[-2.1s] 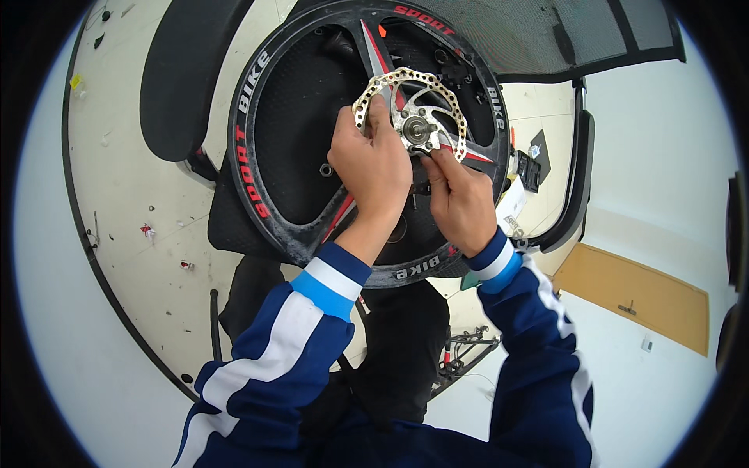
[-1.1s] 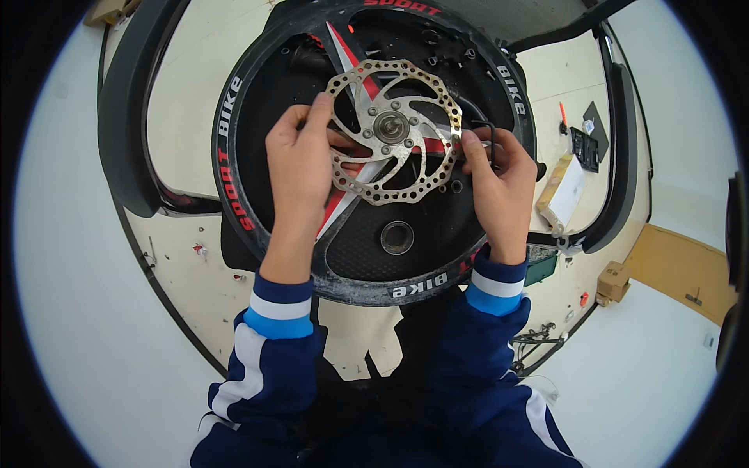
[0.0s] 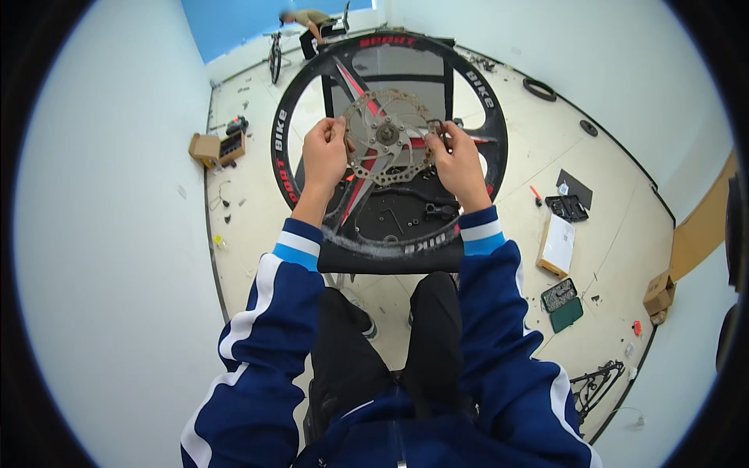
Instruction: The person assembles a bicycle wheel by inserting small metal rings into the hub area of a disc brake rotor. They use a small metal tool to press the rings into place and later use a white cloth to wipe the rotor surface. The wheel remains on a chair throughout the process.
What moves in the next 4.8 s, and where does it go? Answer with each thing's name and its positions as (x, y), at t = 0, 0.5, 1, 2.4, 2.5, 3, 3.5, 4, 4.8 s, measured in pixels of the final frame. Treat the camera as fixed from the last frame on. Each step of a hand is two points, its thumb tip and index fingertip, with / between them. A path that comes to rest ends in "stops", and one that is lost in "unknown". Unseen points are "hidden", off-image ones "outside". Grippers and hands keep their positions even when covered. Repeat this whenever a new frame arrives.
black three-spoke bicycle wheel with brake rotor: (387, 138) (395, 282) (406, 336) (401, 269) (400, 268) (399, 266) (401, 264) (401, 264) (406, 260)
black L-shaped hex key: (439, 125) hidden hidden (436, 257) (434, 254) hidden hidden hidden (428, 254)
left hand: (342, 118)/(350, 134) (246, 306)/(263, 276) (282, 321)/(305, 299) (377, 257)/(379, 263) (376, 256)/(378, 261) (377, 250)/(379, 259) (426, 301)/(423, 295) (413, 290)/(415, 290) (400, 254)/(391, 254)
right hand: (427, 136)/(434, 134) (516, 224)/(513, 193) (590, 306)/(630, 171) (422, 264)/(428, 265) (421, 260)/(426, 263) (416, 254)/(422, 261) (430, 293)/(426, 302) (425, 286)/(430, 297) (425, 251)/(431, 259)

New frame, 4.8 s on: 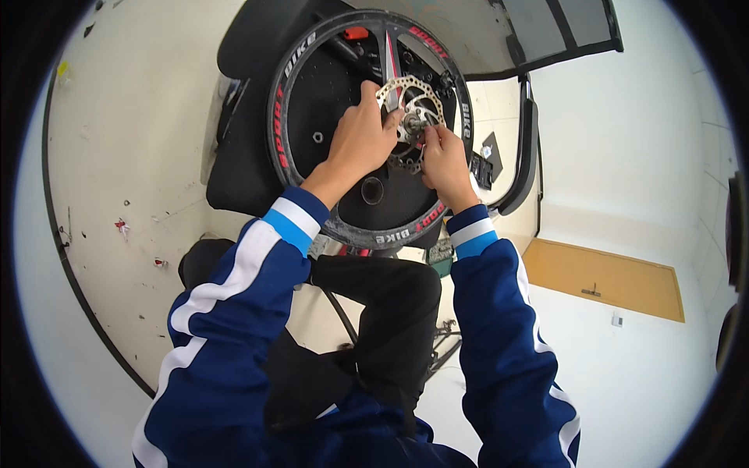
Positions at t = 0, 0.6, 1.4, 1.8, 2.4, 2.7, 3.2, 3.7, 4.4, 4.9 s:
right hand: (425, 129)/(419, 143) (425, 131)/(423, 142) (422, 131)/(417, 147) (435, 132)/(426, 150) (431, 131)/(430, 149) (427, 129)/(419, 148) (426, 131)/(429, 141) (428, 135)/(441, 140) (422, 140)/(434, 149) (425, 149)/(439, 145)

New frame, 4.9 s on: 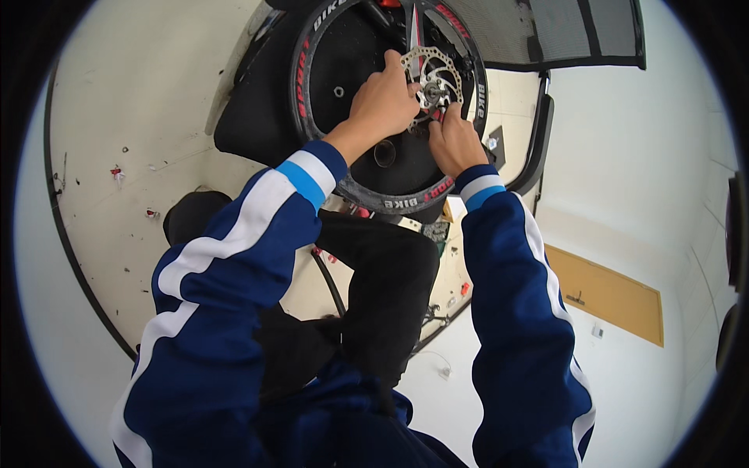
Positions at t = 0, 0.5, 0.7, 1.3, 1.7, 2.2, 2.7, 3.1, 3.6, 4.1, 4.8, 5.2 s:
black L-shaped hex key: hidden (426, 103) (436, 104) (420, 106) (448, 104) (436, 104) (438, 105) (436, 107) (438, 109) (433, 120) (439, 125) (440, 121)
left hand: (414, 90)/(394, 72) (393, 78)/(382, 66) (392, 70)/(384, 64) (430, 64)/(410, 41) (431, 65)/(416, 38) (432, 65)/(413, 40) (436, 67)/(414, 44) (434, 68)/(412, 43) (438, 68)/(414, 45) (436, 68)/(413, 45) stops
right hand: (435, 120)/(449, 119) (418, 118)/(429, 118) (431, 112)/(445, 106) (424, 127)/(427, 122) (454, 115)/(452, 114) (440, 107)/(443, 108) (437, 108)/(438, 111) (435, 109)/(436, 113) (439, 117)/(441, 114) (433, 132)/(461, 111) (436, 145)/(456, 79) (440, 144)/(453, 85)

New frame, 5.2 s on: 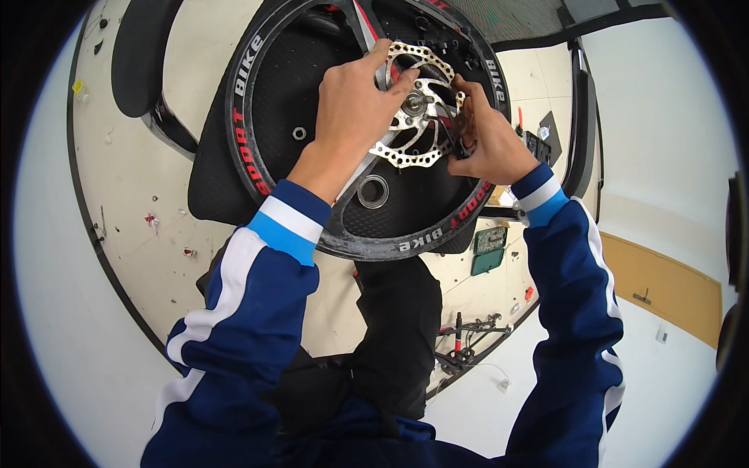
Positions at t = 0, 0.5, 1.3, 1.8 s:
black L-shaped hex key: (448, 132) (454, 111) (456, 82) (451, 99)
left hand: (416, 75)/(385, 46) (420, 72)/(393, 40) (443, 87)/(451, 63) (436, 95)/(441, 78)
right hand: (453, 160)/(456, 83) (470, 129)/(460, 86) (493, 143)/(501, 145) (455, 108)/(452, 114)

